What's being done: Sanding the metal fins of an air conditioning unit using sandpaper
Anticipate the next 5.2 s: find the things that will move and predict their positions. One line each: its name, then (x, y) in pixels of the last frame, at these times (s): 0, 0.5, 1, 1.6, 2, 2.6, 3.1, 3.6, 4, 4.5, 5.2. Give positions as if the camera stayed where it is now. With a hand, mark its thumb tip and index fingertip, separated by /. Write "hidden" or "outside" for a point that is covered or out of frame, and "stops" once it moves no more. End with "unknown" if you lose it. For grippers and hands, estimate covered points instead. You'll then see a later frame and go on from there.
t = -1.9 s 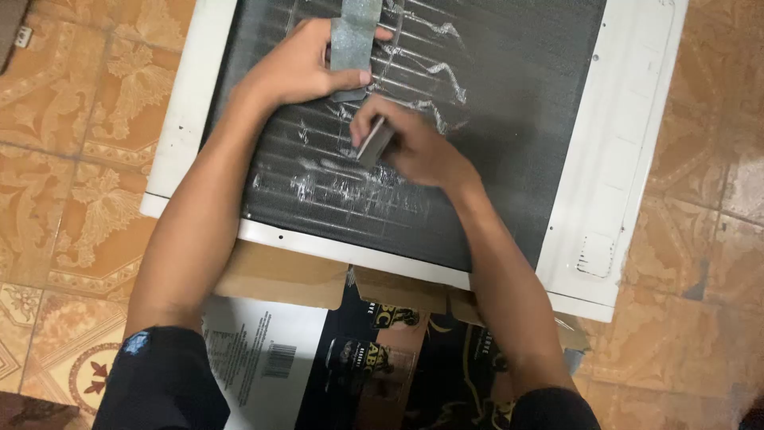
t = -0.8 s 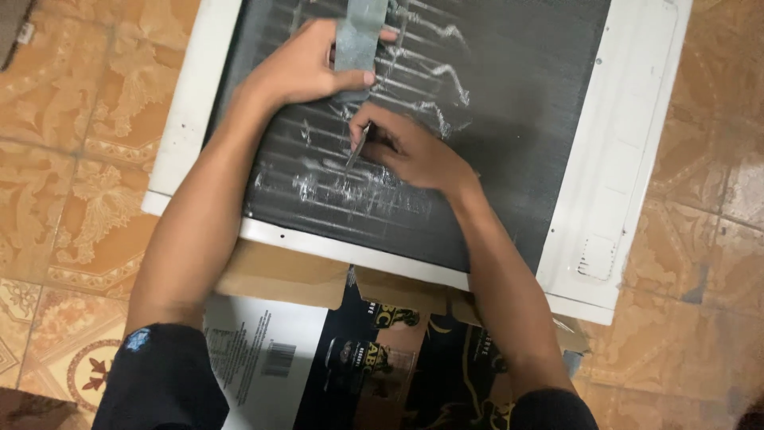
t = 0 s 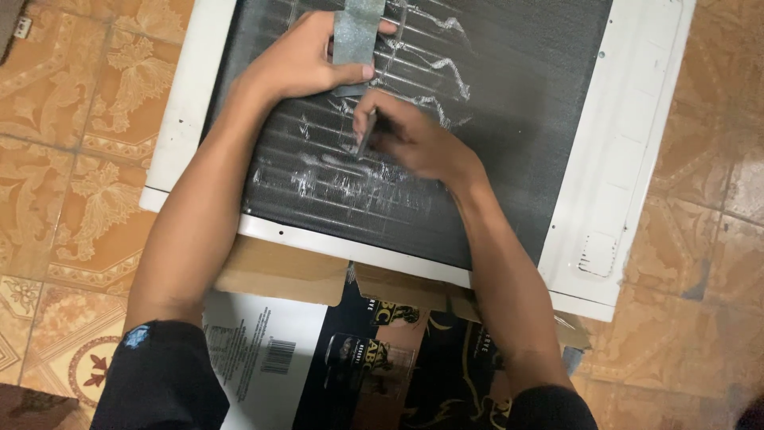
gray strip with white label: (366, 134) (358, 148) (375, 130) (355, 145) (386, 119) (355, 153) (370, 139) (363, 150) (361, 155) (370, 143) (363, 139)
right hand: (368, 143)/(360, 132) (370, 143)/(353, 138) (369, 137)/(363, 129) (362, 141)/(352, 139) (373, 142)/(372, 122) (362, 147)/(352, 143) (364, 134)/(357, 126) (376, 142)/(357, 138) (374, 147)/(355, 144) (364, 145)/(358, 137) (372, 135)/(358, 128)

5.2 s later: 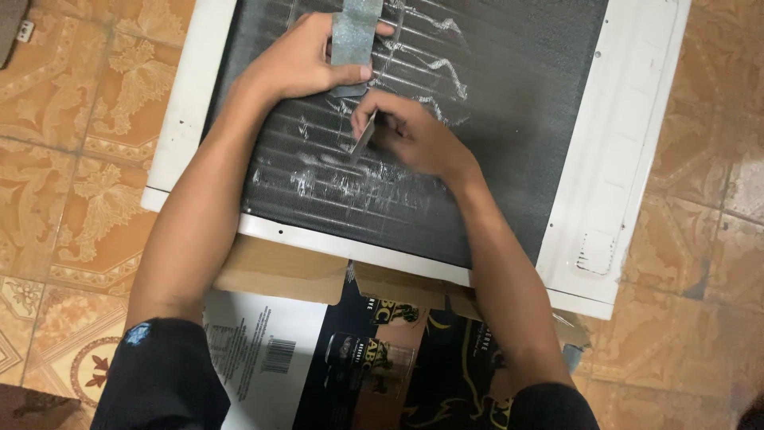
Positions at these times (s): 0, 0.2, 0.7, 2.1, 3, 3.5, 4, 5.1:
gray strip with white label: (363, 140) (357, 154) (365, 164) (352, 144) (362, 137) (357, 145) (370, 130) (364, 132)
right hand: (371, 136)/(358, 129) (371, 144)/(355, 139) (377, 145)/(356, 143) (360, 139)/(350, 135) (359, 144)/(355, 134) (357, 142)/(349, 137) (369, 136)/(358, 126) (357, 136)/(350, 127)

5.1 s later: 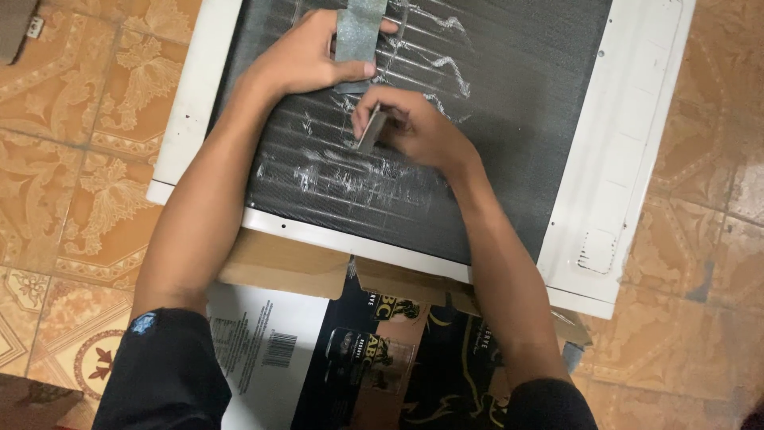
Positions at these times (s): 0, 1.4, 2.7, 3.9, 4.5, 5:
plain gray strip: (357, 37) (357, 39) (358, 41) (360, 41) (361, 48) (404, 70)
gray strip with white label: (371, 129) (359, 149) (362, 147) (360, 150) (478, 67) (499, 82)
left hand: (364, 71)/(390, 27) (364, 73)/(390, 30) (366, 74)/(390, 29) (368, 77)/(392, 31) (373, 81)/(381, 58) (398, 119)/(424, 92)
right hand: (364, 133)/(357, 124) (372, 142)/(352, 138) (367, 142)/(357, 137) (366, 143)/(356, 138) (441, 86)/(463, 69) (473, 97)/(509, 65)

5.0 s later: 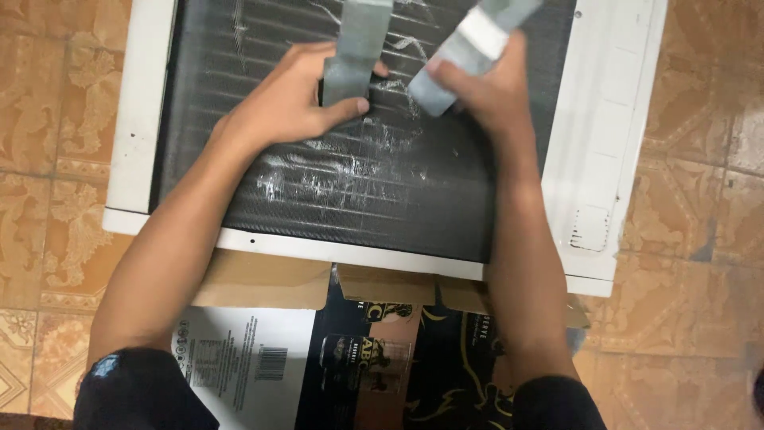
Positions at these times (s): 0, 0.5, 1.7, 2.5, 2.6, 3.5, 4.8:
plain gray strip: (356, 50) (358, 40) (359, 63) (365, 52) (366, 56) (362, 50) (422, 104)
gray strip with white label: (470, 48) (437, 55) (435, 85) (440, 75) (438, 74) (427, 70) (490, 146)
left hand: (359, 105)/(382, 72) (370, 89)/(381, 61) (387, 109)/(384, 87) (384, 108)/(389, 87) (383, 110)/(388, 90) (379, 106)/(382, 89) (431, 151)/(427, 139)
right hand: (441, 69)/(480, 26) (415, 88)/(421, 45) (401, 113)/(413, 78) (405, 109)/(418, 77) (406, 108)/(419, 75) (400, 104)/(411, 70) (446, 175)/(459, 147)

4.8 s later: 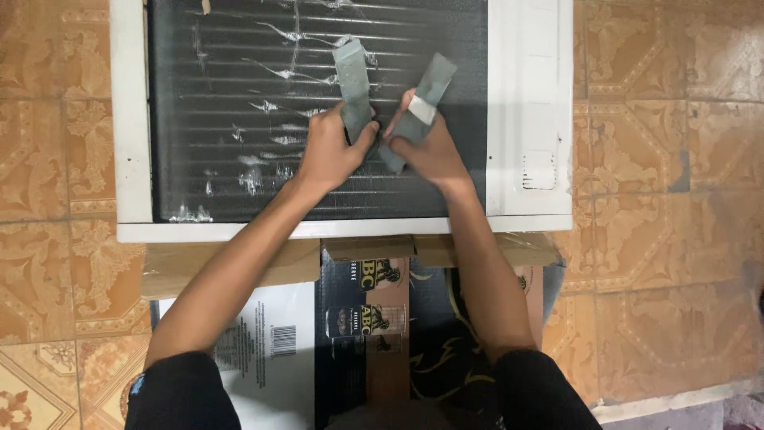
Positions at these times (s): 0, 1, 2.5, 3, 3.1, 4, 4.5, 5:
plain gray strip: (355, 88) (356, 89) (355, 92) (358, 98) (360, 104) (322, 130) stops
gray strip with white label: (420, 111) (415, 115) (418, 115) (417, 115) (418, 115) (403, 127) stops
left hand: (372, 127)/(367, 118) (374, 129)/(371, 120) (373, 130)/(372, 120) (371, 133)/(369, 127) (369, 137)/(365, 133) (347, 161)/(340, 161) stops
right hand: (390, 145)/(394, 118) (390, 141)/(394, 117) (396, 143)/(398, 118) (393, 145)/(395, 116) (393, 143)/(394, 113) (379, 157)/(378, 136) stops

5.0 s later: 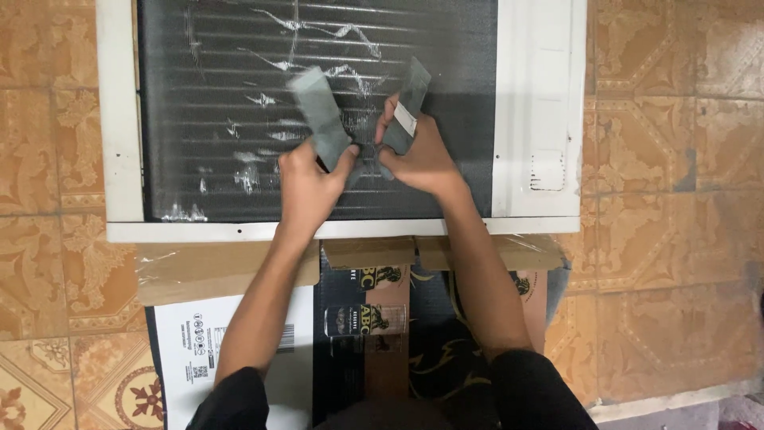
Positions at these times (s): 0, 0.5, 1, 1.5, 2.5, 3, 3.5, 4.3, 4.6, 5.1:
gray strip with white label: (405, 117) (404, 119) (403, 119) (403, 118) (390, 126) stops
right hand: (383, 152)/(382, 128) (384, 149)/(382, 127) (383, 150)/(383, 126) (381, 149)/(381, 128) (368, 159)/(363, 133) (365, 163)/(362, 138) (366, 159)/(363, 135) (364, 161)/(362, 135) (361, 159)/(360, 132) (363, 158)/(358, 128)

